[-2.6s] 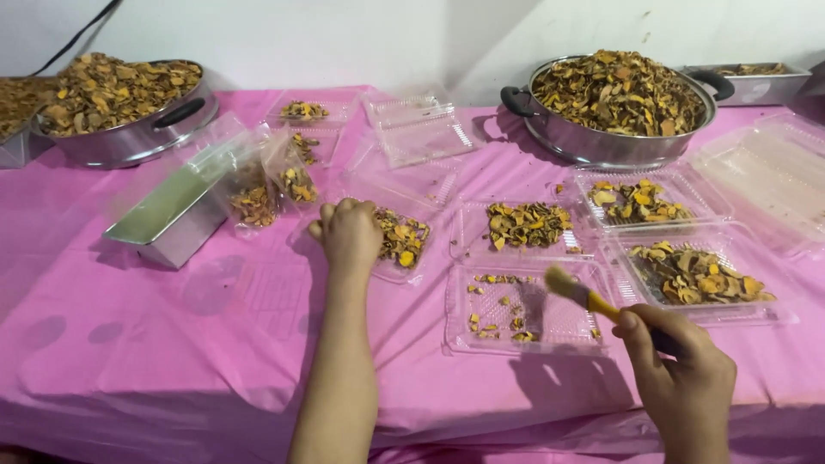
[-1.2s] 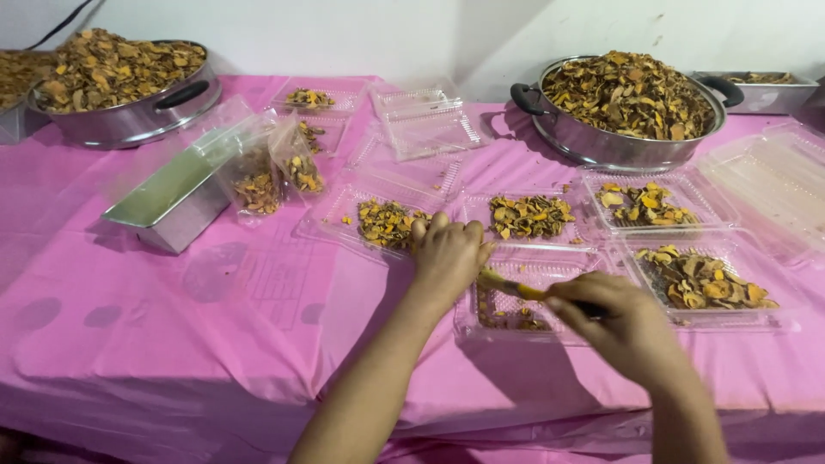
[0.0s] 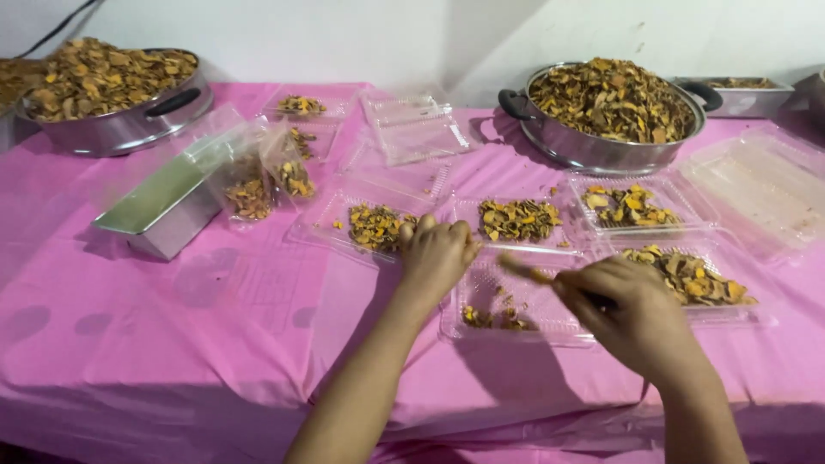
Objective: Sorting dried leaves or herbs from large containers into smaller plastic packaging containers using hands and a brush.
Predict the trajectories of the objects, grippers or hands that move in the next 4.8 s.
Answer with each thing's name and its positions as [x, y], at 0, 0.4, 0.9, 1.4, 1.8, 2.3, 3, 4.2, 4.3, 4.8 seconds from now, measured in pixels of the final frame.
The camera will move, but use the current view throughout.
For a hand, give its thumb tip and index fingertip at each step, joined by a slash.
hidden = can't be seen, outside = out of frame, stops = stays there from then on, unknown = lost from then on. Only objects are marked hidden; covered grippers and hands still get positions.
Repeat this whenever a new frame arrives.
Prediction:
yellow-handled brush: [554, 281] [567, 281] [593, 290] [604, 294] [605, 296] [585, 277] [576, 285] [544, 267] [556, 255] [533, 292]
right hand: [557, 294]/[553, 287] [566, 293]/[567, 287] [585, 295]/[588, 295] [592, 296]/[602, 307] [593, 290]/[606, 297] [559, 244]/[593, 268] [573, 252]/[590, 277] [551, 233]/[549, 262] [562, 233]/[559, 257] [550, 295]/[546, 297]

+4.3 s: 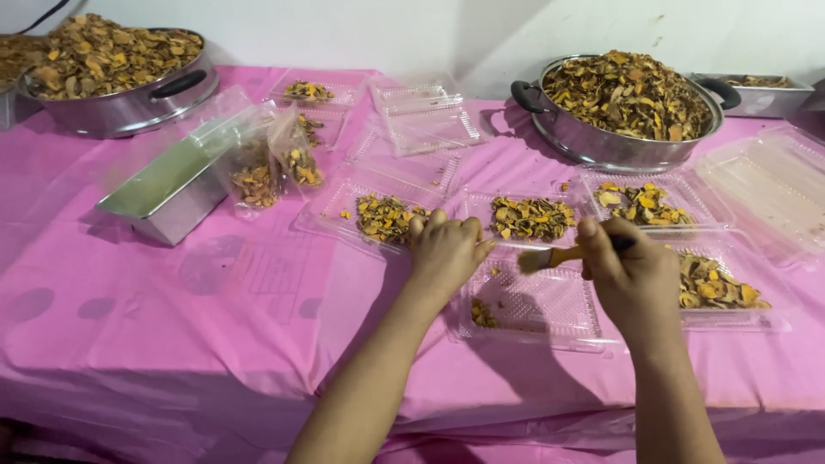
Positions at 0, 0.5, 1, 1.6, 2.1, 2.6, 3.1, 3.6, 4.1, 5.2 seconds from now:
yellow-handled brush: [571, 254] [545, 290] [566, 311] [566, 304] [570, 301] [573, 300] [595, 285] [593, 290] [612, 279] [589, 293]
left hand: [493, 249]/[474, 246] [491, 248]/[471, 244] [489, 250]/[469, 244] [501, 315]/[476, 293] [474, 316]/[472, 295] [473, 293]/[474, 299] [519, 262]/[523, 264] [521, 248]/[522, 234] [520, 246]/[523, 231] [401, 221]/[408, 200]
right hand: [579, 232]/[574, 256] [562, 293]/[558, 296] [588, 307]/[575, 310] [605, 294]/[580, 304] [604, 288]/[582, 304] [604, 288]/[583, 305] [633, 282]/[610, 285] [644, 294]/[617, 298] [653, 292]/[622, 297] [616, 292]/[606, 289]

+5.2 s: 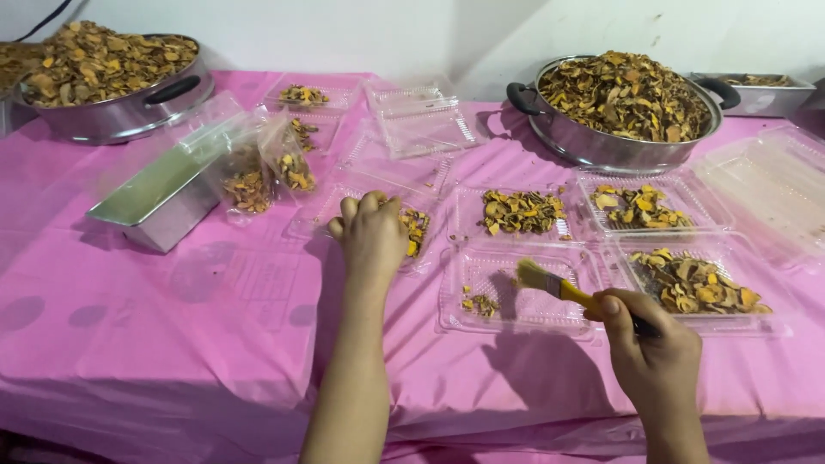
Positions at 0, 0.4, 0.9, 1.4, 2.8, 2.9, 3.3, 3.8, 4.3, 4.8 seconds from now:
yellow-handled brush: [583, 299] [555, 306] [581, 310] [587, 300] [617, 299] [606, 306] [577, 319] [573, 305] stops
left hand: [393, 225]/[400, 204] [488, 319]/[483, 309] [494, 319]/[493, 324] [504, 336]/[504, 333] [408, 205]/[395, 207] [411, 216]/[411, 209] [507, 312]/[508, 296] [483, 316]/[486, 327] [486, 313]/[487, 315] [485, 293]/[482, 305]
right hand: [609, 299]/[600, 295] [577, 316]/[567, 311] [616, 309]/[599, 307] [628, 300]/[608, 300] [619, 340]/[620, 323] [609, 342]/[615, 323] [585, 349]/[585, 332] [582, 338]/[583, 319] stops

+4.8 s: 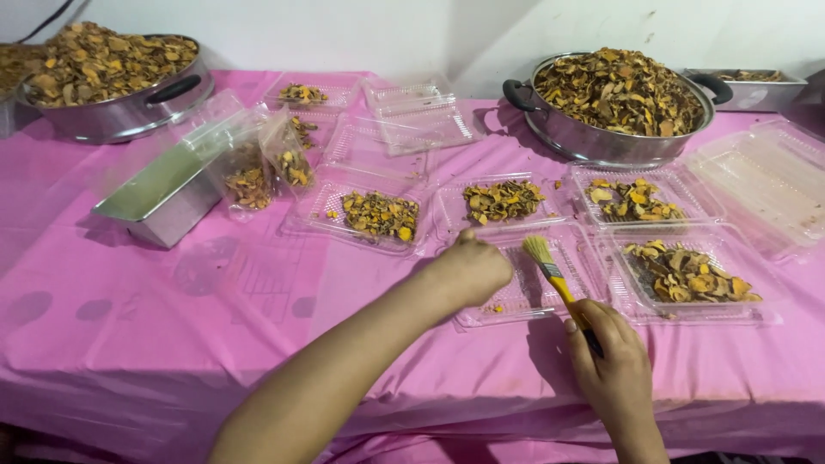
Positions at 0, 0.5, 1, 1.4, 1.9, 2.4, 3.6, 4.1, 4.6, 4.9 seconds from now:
yellow-handled brush: [565, 291] [563, 293] [563, 294] [562, 293] [554, 304] [656, 312] hidden hidden [699, 388] [657, 382]
clear plastic clamshell container with dried herbs: [513, 229] [513, 229] [513, 229] [513, 229] [513, 229] [519, 277] [439, 379] [455, 304] [499, 255] [490, 251]
left hand: [481, 283]/[478, 294] [384, 202]/[394, 208] [484, 305]/[510, 311] [471, 248]/[482, 252] [469, 275]/[464, 253] [460, 347]/[478, 334] [425, 451]/[452, 424] [546, 333]/[540, 338] [518, 240]/[508, 235] [451, 260]/[464, 253]
right hand: [573, 327]/[576, 305] [570, 329]/[573, 305] [569, 329]/[571, 307] [567, 330]/[571, 308] [570, 341]/[570, 321] [652, 359]/[664, 336] unknown

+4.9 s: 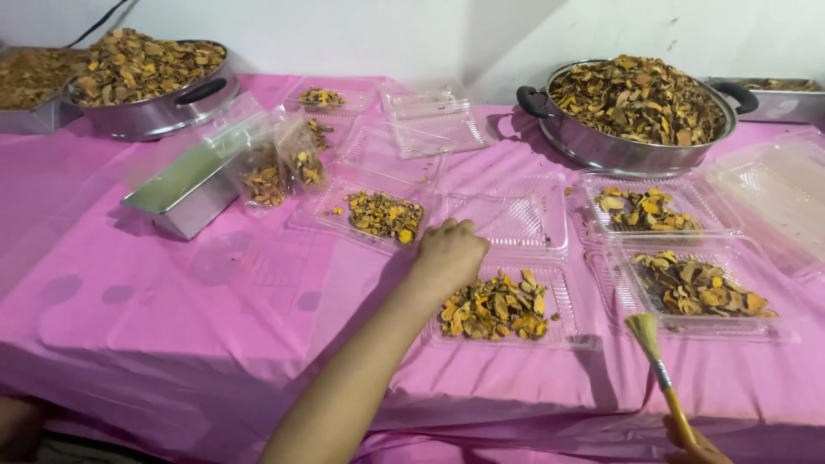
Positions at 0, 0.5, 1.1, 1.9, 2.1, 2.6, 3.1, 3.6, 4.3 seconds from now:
yellow-handled brush: [673, 401] [659, 366] [579, 310] [568, 302] [600, 289] [588, 308] [640, 303] [588, 312] [555, 307]
dried yellow herb slice: hidden hidden [498, 251] [505, 230] [501, 235] [480, 206] [470, 199] stops
dried brownish herb slice: hidden hidden hidden hidden hidden hidden [523, 258] [512, 243] hidden
left hand: [461, 265]/[474, 259] [521, 298]/[516, 272] [515, 261]/[524, 252] [500, 243]/[515, 229] [503, 240]/[516, 226] [476, 210]/[487, 200] [524, 262]/[527, 269] [510, 245]/[523, 242] [477, 210]/[475, 188]
right hand: [662, 456]/[664, 415] [653, 421]/[651, 397] [604, 349]/[597, 339] [606, 322]/[592, 318] [633, 312]/[625, 304] [620, 324]/[610, 320] [667, 339]/[662, 327] [623, 323]/[610, 322] [587, 316]/[577, 319]

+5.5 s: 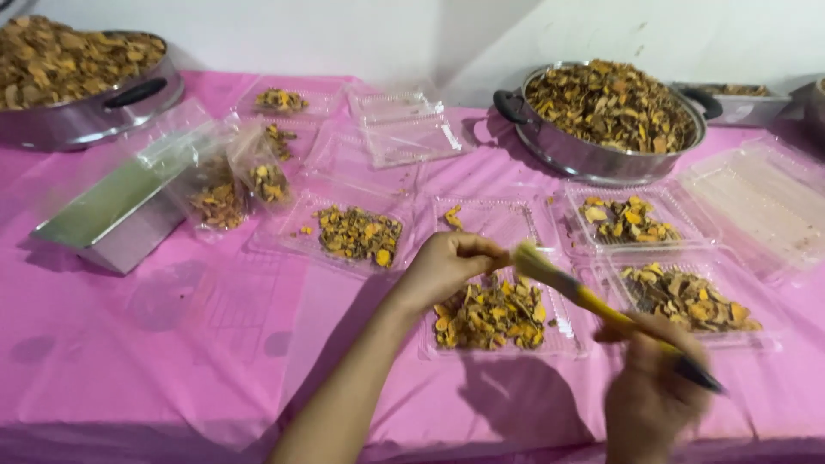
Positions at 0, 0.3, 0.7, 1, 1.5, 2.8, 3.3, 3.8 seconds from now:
yellow-handled brush: [603, 311] [599, 310] [597, 314] [617, 318] [643, 327] [631, 325] [593, 319] [572, 310]
left hand: [492, 264]/[506, 253] [493, 257]/[508, 243] [458, 252]/[479, 230] [479, 280]/[476, 261] [501, 284]/[501, 284] [503, 296]/[492, 309] [504, 253]/[503, 271] [500, 240]/[510, 258]
right hand: [625, 327]/[618, 322] [625, 326]/[608, 326] [632, 324]/[629, 318] [658, 325]/[658, 322] [689, 343]/[688, 340] [676, 338]/[674, 334] [633, 329]/[631, 324] [610, 326]/[607, 318]

